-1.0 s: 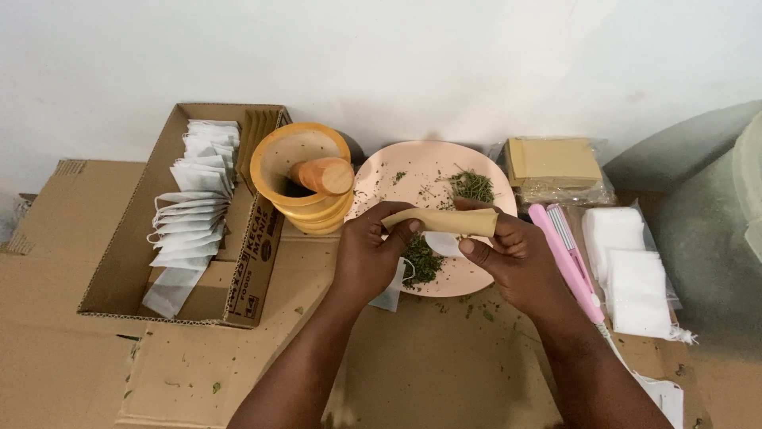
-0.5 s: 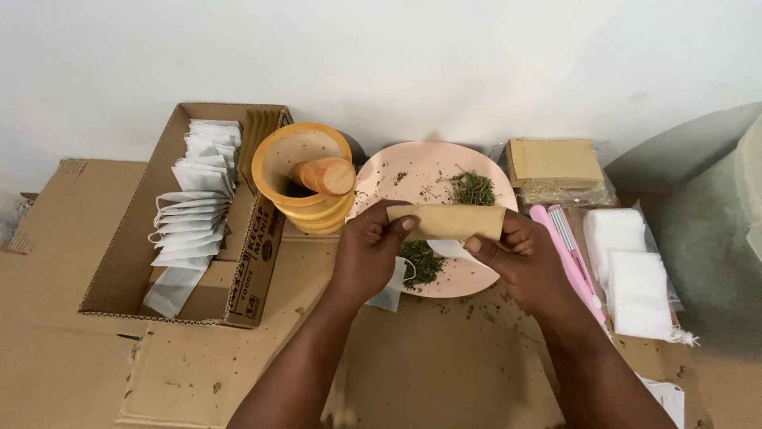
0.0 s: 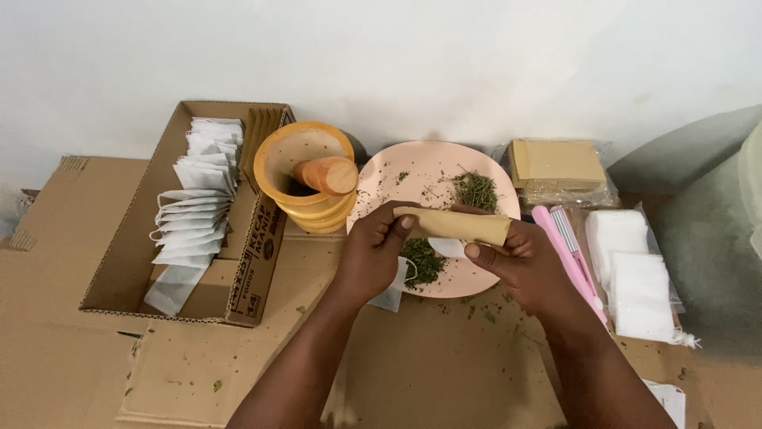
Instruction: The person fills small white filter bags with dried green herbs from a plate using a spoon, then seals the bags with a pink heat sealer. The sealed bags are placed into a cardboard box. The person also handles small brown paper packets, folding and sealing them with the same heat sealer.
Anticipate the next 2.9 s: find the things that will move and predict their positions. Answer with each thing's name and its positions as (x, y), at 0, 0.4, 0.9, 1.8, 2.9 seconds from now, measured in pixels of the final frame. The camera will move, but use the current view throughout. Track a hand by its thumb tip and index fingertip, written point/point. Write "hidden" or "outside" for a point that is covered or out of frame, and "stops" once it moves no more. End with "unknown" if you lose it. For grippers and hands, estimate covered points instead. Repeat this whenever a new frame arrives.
small brown paper packet: (454, 225) (457, 223) (449, 219) (446, 230) (439, 236)
left hand: (405, 212)/(426, 206) (403, 213)/(415, 200) (423, 228)/(422, 184) (427, 253)/(444, 194) (422, 262)/(436, 204)
right hand: (459, 247)/(451, 216) (466, 240)/(456, 222) (460, 244)/(451, 222) (473, 242)/(449, 229) (463, 264)/(435, 232)

